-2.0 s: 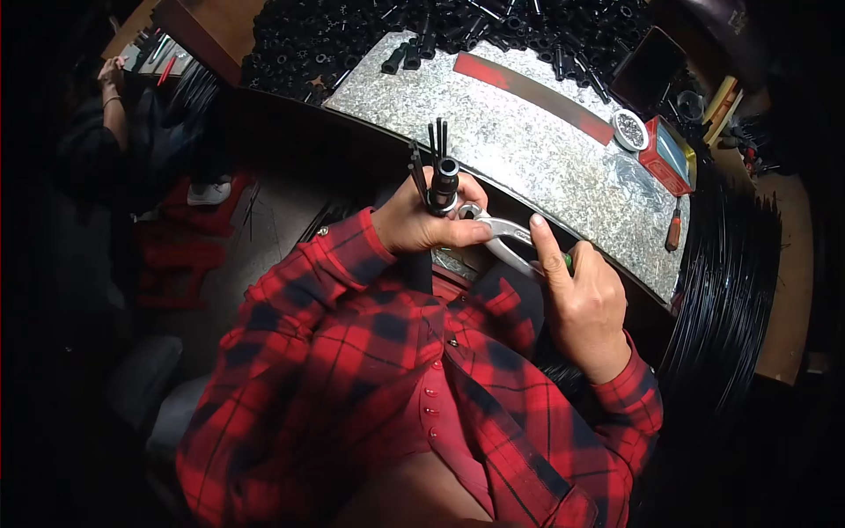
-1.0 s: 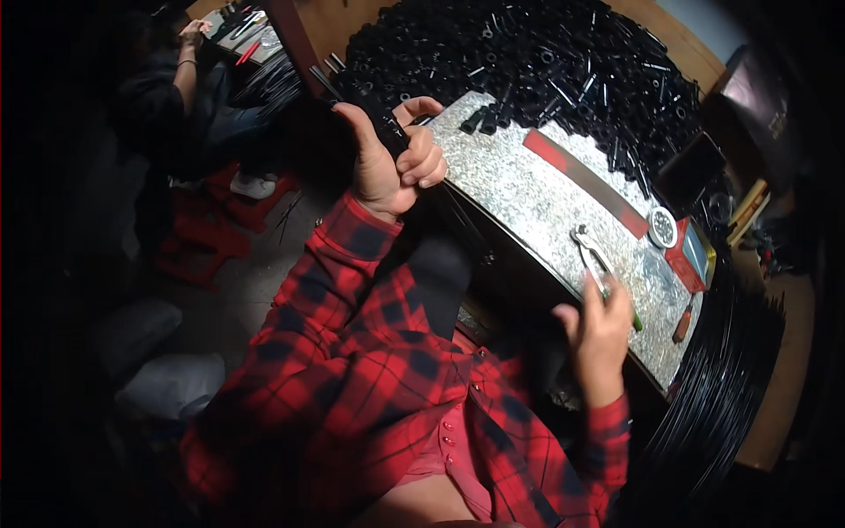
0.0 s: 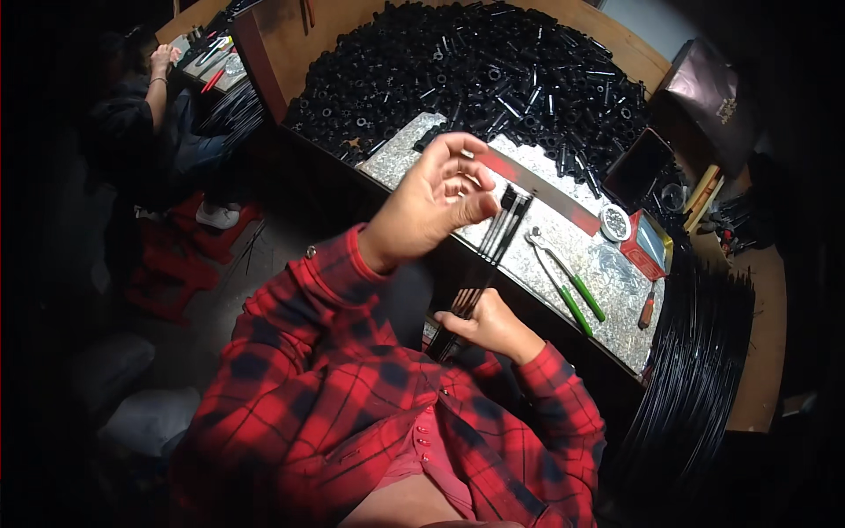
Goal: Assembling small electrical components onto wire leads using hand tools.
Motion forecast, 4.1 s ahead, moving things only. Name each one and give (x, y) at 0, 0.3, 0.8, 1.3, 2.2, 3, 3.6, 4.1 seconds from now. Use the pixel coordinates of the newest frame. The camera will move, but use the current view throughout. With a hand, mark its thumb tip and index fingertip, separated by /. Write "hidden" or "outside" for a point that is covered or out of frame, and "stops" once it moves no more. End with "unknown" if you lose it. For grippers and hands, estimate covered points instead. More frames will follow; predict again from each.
bundle of black ribs with plastic runner: (469, 293) (477, 281) (510, 254) (502, 249) (519, 247) stops
round black plastic cap: hidden hidden hidden hidden (445, 118) (514, 165) (527, 177) (538, 182)
left hand: (493, 199)/(489, 160) (510, 205)/(519, 171) (535, 210)/(533, 206) (522, 180)/(530, 173) (431, 126)/(441, 111) (505, 177)/(522, 151) (512, 184)/(532, 162) (519, 206)/(547, 171)
right hand: (441, 317)/(457, 320) (450, 310)/(464, 304) (516, 244)/(518, 247) (526, 229)/(521, 227) (532, 220)/(530, 225) (522, 224)/(515, 227) stops

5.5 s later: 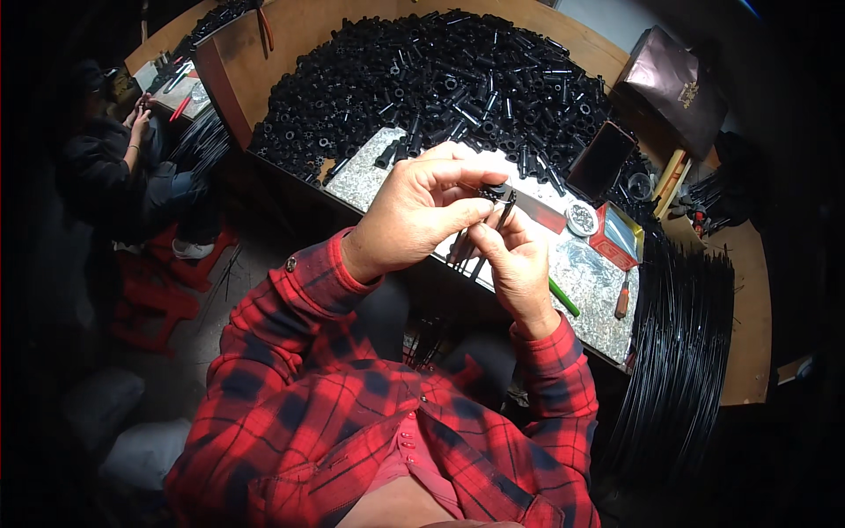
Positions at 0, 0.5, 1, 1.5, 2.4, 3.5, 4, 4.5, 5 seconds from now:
green-handled metal pincers: (557, 292) (557, 292) (557, 292) (557, 292) (557, 292) (557, 292) (557, 292) (557, 292) (526, 266)
bundle of black ribs with plastic runner: (466, 251) (465, 253) (460, 250) (454, 255) (437, 270) (431, 241) (414, 252) (403, 254) (411, 294)
round black plastic cap: (494, 190) (499, 192) (492, 195) (476, 207) (455, 233) (434, 180) (413, 202) (396, 222) (400, 257)
left hand: (482, 209)/(506, 179) (486, 207)/(506, 179) (473, 204)/(491, 184) (459, 212)/(472, 193) (441, 224)/(500, 190) (440, 207)/(447, 181) (430, 205)/(430, 194) (421, 222)/(420, 200) (429, 264)/(416, 261)
right hand: (477, 226)/(472, 229) (478, 227)/(469, 223) (474, 228)/(461, 227) (455, 251)/(455, 240) (437, 283)/(430, 264) (431, 223)/(438, 231) (412, 230)/(433, 233) (429, 276)/(447, 272) (535, 286)/(554, 288)

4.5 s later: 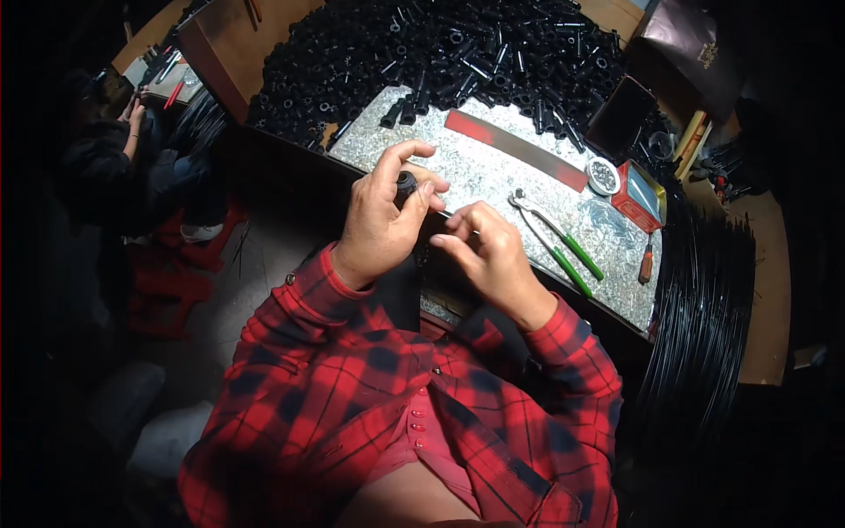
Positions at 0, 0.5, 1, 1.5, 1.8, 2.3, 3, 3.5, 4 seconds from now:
green-handled metal pincers: (551, 240) (547, 227) (555, 231) (524, 242) (519, 243) (509, 255) (467, 332) (472, 340) (481, 336)
bundle of black ribs with plastic runner: (415, 218) (425, 260) (429, 268) (433, 264) (430, 260) (430, 257) (412, 287) (413, 299) (422, 289)
round black plastic cap: (405, 183) (412, 221) (400, 215) (431, 240) (429, 244) (428, 244) (410, 278) (411, 290) (421, 280)
left hand: (433, 182)/(431, 158) (443, 226)/(429, 224) (431, 217)/(415, 215) (465, 283)/(456, 209) (468, 299)/(453, 209) (485, 282)/(458, 231) (443, 332)/(440, 280) (424, 349)/(439, 294) (438, 344)/(446, 296)
right hand: (444, 240)/(464, 234) (556, 248)/(576, 250) (547, 250)/(563, 250) (546, 257)/(567, 250) (557, 243)/(571, 224) (550, 258)/(554, 241) (485, 369)/(481, 339) (497, 378)/(491, 366) (509, 384)/(497, 364)

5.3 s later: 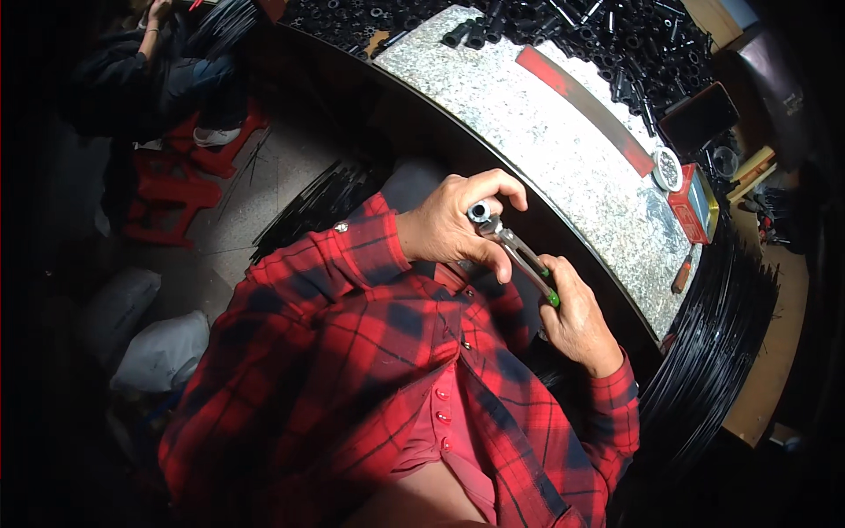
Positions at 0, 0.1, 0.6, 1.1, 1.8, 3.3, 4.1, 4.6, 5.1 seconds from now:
green-handled metal pincers: (526, 261) (523, 263) (533, 256) (663, 174) (648, 142) (533, 260) (528, 257) (545, 196) (527, 257)
bundle of black ribs with plastic runner: (475, 222) (473, 221) (478, 223) (463, 222) (423, 216) (479, 243) (478, 243) (448, 216) (459, 208)
round black plastic cap: (478, 211) (474, 210) (480, 213) (464, 213) (423, 205) (481, 233) (479, 235) (450, 205) (459, 196)
left hand: (501, 293)/(517, 205) (503, 289)/(512, 201) (515, 290)/(514, 198) (502, 287)/(500, 181) (448, 284)/(468, 174) (520, 288)/(520, 196) (516, 296)/(521, 194) (484, 289)/(496, 164) (505, 271)/(498, 162)
right hand: (549, 299)/(539, 262) (541, 294)/(537, 262) (541, 276)/(557, 271) (663, 207)/(666, 202) (666, 171)/(668, 167) (501, 257)/(510, 239) (486, 256)/(503, 238) (502, 256)/(517, 228) (555, 287)/(560, 232)

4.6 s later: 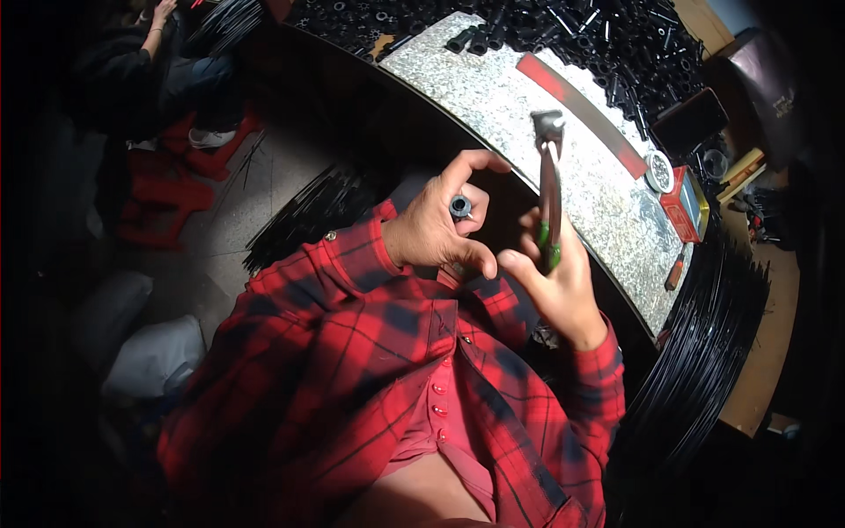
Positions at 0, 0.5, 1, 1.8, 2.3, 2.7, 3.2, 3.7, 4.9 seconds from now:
green-handled metal pincers: (549, 198) (530, 257) (537, 256) (527, 261) (524, 256) (520, 258) (531, 244) (603, 189) (615, 207)
bundle of black ribs with plastic runner: (458, 216) (468, 209) (474, 217) (466, 213) (459, 205) (460, 207) (445, 188) (276, 70) hidden
round black plastic cap: (459, 206) (468, 197) (475, 205) (466, 201) (459, 193) (460, 195) (441, 172) hidden hidden
left hand: (493, 286)/(502, 168) (513, 269)/(504, 166) (520, 269)/(506, 170) (507, 253)/(504, 176) (505, 242)/(497, 164) (508, 240)/(500, 172) (476, 187)/(474, 131) (132, 10)/outside (416, 158)/(410, 145)
right hand: (507, 256)/(522, 229) (556, 286)/(563, 232) (567, 281)/(571, 232) (562, 293)/(557, 243) (562, 289)/(552, 240) (557, 290)/(549, 239) (563, 286)/(567, 230) (607, 225)/(628, 197) (724, 372)/(728, 372)

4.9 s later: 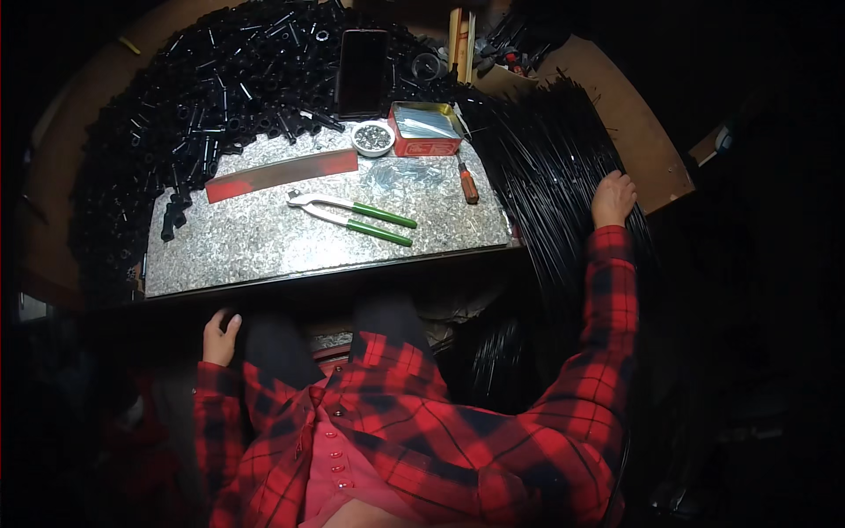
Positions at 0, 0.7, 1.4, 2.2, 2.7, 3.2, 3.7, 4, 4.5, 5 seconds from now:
bunch of loose thin black ribs: (610, 178) (612, 161) (637, 159) (486, 27) (333, 81) (311, 103) (311, 100) (304, 109) (294, 121) (292, 119)
left hand: (238, 315)/(229, 308) (252, 322)/(246, 309) (263, 326)/(258, 311) (289, 309)/(278, 281) (242, 261)/(234, 233) (244, 258)/(231, 230) (246, 255)/(232, 222) (248, 257)/(234, 225) (249, 255)/(235, 220) (246, 249)/(231, 212)
right hand: (613, 184)/(617, 180) (614, 168)/(615, 171) (635, 150)/(637, 156) (510, 66)/(521, 83) (392, 96)/(396, 119) (372, 116)/(381, 144) (367, 111)/(381, 129) (365, 120)/(385, 137) (360, 136)/(386, 144) (350, 139)/(376, 145)

